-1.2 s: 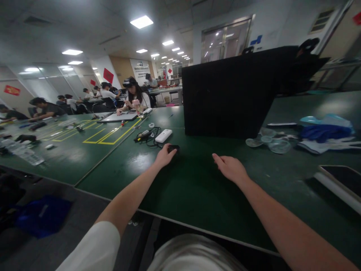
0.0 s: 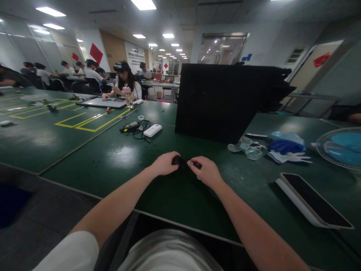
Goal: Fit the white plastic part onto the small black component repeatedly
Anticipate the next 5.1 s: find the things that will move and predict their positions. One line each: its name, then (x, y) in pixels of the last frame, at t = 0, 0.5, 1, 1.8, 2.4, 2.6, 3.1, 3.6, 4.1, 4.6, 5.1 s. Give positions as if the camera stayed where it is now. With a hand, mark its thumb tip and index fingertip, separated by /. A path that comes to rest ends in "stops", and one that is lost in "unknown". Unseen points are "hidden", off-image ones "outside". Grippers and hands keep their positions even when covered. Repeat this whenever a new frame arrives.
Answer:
small black component: (179, 162) (182, 165) (183, 166) (182, 164) (182, 164) (182, 164) (181, 163) (181, 163) (181, 163) (180, 164) (146, 150)
white pointed plastic part: (199, 178) (199, 178) hidden hidden (208, 176) (201, 166) (190, 164) (189, 164) (188, 165) (188, 165) (153, 150)
small round silver-white disc: (191, 163) (184, 167) (186, 166) (183, 164) (183, 164) (183, 164) (183, 165) (183, 165) (183, 164) (182, 165) (147, 149)
left hand: (177, 166)/(181, 158) (183, 171)/(185, 161) (183, 172)/(186, 162) (182, 168)/(183, 160) (182, 169)/(183, 159) (182, 169)/(184, 160) (183, 169)/(183, 160) (183, 170)/(182, 160) (183, 170)/(183, 159) (183, 170)/(185, 160) (145, 154)/(149, 145)
right hand: (190, 165)/(189, 163) (195, 166)/(191, 165) (193, 162)/(192, 163) (197, 171)/(197, 168) (212, 178)/(207, 177) (203, 168)/(201, 166) (190, 166)/(188, 164) (190, 165)/(187, 162) (194, 162)/(191, 159) (193, 160)/(193, 166) (198, 156)/(196, 165)

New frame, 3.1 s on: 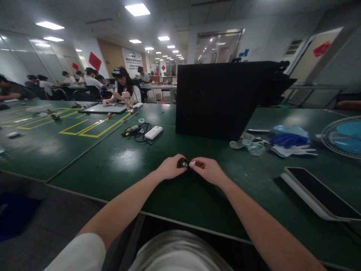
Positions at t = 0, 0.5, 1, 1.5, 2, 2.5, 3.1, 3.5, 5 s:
small black component: (183, 163) (183, 163) (183, 164) (182, 164) (148, 153) (161, 152) (177, 151) (203, 160) (178, 162)
white pointed plastic part: (192, 163) (192, 163) (191, 164) (191, 165) (155, 152) (141, 154) hidden hidden (192, 164)
small round silver-white disc: (185, 165) (185, 165) (185, 164) (184, 165) (149, 152) hidden hidden hidden (179, 163)
left hand: (185, 169)/(185, 160) (186, 170)/(185, 160) (186, 170)/(185, 159) (186, 170)/(187, 160) (148, 157)/(151, 147) (132, 152)/(137, 144) (178, 154)/(175, 147) (205, 164)/(201, 156) (179, 166)/(179, 156)
right hand: (192, 165)/(191, 164) (192, 165)/(189, 162) (196, 161)/(193, 159) (195, 159)/(196, 166) (200, 156)/(198, 164) (198, 157)/(197, 165) (209, 150)/(205, 160) (214, 147)/(208, 159) (195, 165)/(189, 157)

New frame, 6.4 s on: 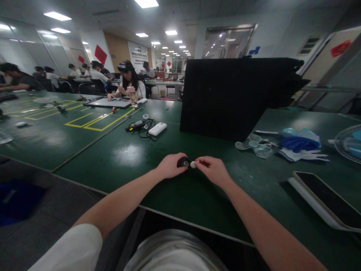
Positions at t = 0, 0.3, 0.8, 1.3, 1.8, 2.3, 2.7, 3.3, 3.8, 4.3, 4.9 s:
small black component: (183, 163) (183, 163) (183, 162) (155, 153) (159, 149) (163, 146) (206, 165) (181, 153) (184, 161) stops
white pointed plastic part: (193, 164) (193, 164) (192, 165) (163, 153) (141, 151) hidden hidden hidden hidden (204, 164) (196, 161)
small round silver-white disc: (186, 163) (186, 164) (186, 163) (156, 153) hidden hidden hidden hidden (189, 162) stops
left hand: (186, 168)/(188, 159) (187, 168)/(187, 158) (186, 168)/(187, 157) (157, 157)/(157, 148) (129, 153)/(132, 142) (165, 148)/(163, 142) (210, 170)/(207, 160) (180, 157)/(182, 147) (189, 169)/(190, 159) stops
right hand: (196, 163)/(194, 163) (196, 162)/(195, 163) (198, 157)/(199, 158) (198, 159)/(200, 167) (197, 163)/(198, 166) (203, 155)/(205, 165) (228, 143)/(219, 149) (189, 168)/(188, 166) (191, 165)/(188, 165) (204, 168)/(203, 161) (201, 160)/(198, 161)

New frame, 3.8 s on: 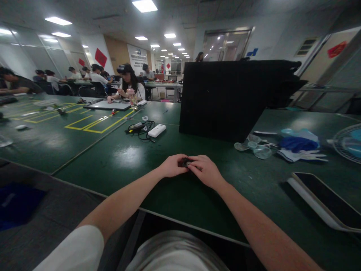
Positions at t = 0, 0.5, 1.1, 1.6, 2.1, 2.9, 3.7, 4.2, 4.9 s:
small black component: (183, 163) (185, 162) (185, 163) (185, 164) (185, 164) (186, 164) (186, 165) (186, 164) (138, 152)
white pointed plastic part: hidden (203, 165) (195, 162) (194, 165) (193, 166) (194, 167) (194, 167) (195, 167) (144, 150)
small round silver-white disc: (188, 163) (186, 162) (187, 164) (188, 164) (188, 165) (189, 166) (189, 165) (189, 166) (158, 160)
left hand: (188, 170)/(189, 160) (185, 167)/(187, 156) (186, 168)/(188, 158) (188, 171)/(190, 160) (188, 171)/(190, 160) (188, 171)/(191, 160) (189, 171)/(191, 160) (189, 171)/(191, 160) (140, 155)/(141, 146)
right hand: (190, 166)/(187, 166) (204, 169)/(202, 162) (200, 161)/(197, 162) (197, 164)/(196, 166) (194, 167)/(192, 168) (197, 168)/(196, 166) (197, 165)/(197, 167) (202, 156)/(205, 167) (201, 157)/(205, 169)

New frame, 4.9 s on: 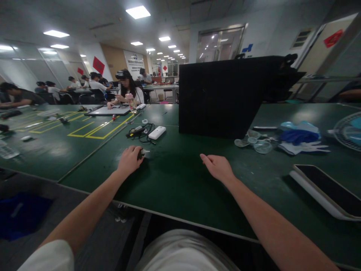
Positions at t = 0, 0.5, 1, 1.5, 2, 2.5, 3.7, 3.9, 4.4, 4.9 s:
small black component: (140, 154) (126, 155) (159, 146) (193, 163) (159, 154) (215, 165) (186, 164) stops
white pointed plastic part: (146, 152) (202, 180) stops
small round silver-white disc: (160, 161) (141, 159) (141, 159) (141, 159) hidden hidden (189, 162) stops
left hand: (142, 157)/(142, 149) (128, 159)/(127, 149) (165, 146)/(159, 144) (197, 168)/(194, 159) (164, 155)/(161, 151) (222, 169)/(213, 164) (192, 170)/(192, 160) (192, 169)/(190, 160) (190, 168)/(189, 159) (189, 167)/(188, 158)
right hand: (202, 155)/(206, 167) (200, 157)/(205, 167) (213, 148)/(214, 159) (225, 143)/(220, 154) (220, 146)/(216, 157) (225, 145)/(218, 156) (192, 166)/(188, 164) (194, 167)/(189, 166) stops

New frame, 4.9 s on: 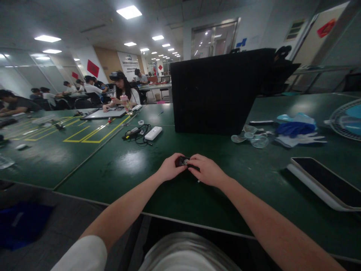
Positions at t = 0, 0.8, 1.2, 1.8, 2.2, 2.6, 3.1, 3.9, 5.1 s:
white pointed plastic part: (199, 181) (199, 181) (199, 181) (199, 181) (199, 181) (199, 181) (199, 181) (201, 174) (192, 165)
right hand: (191, 168)/(186, 164) (192, 168)/(185, 163) (193, 167)/(188, 168) (189, 168)/(184, 165) (190, 162)/(193, 164) (191, 162)/(192, 165) (189, 162)/(189, 165) (207, 175)/(203, 174) (197, 161)/(195, 163)

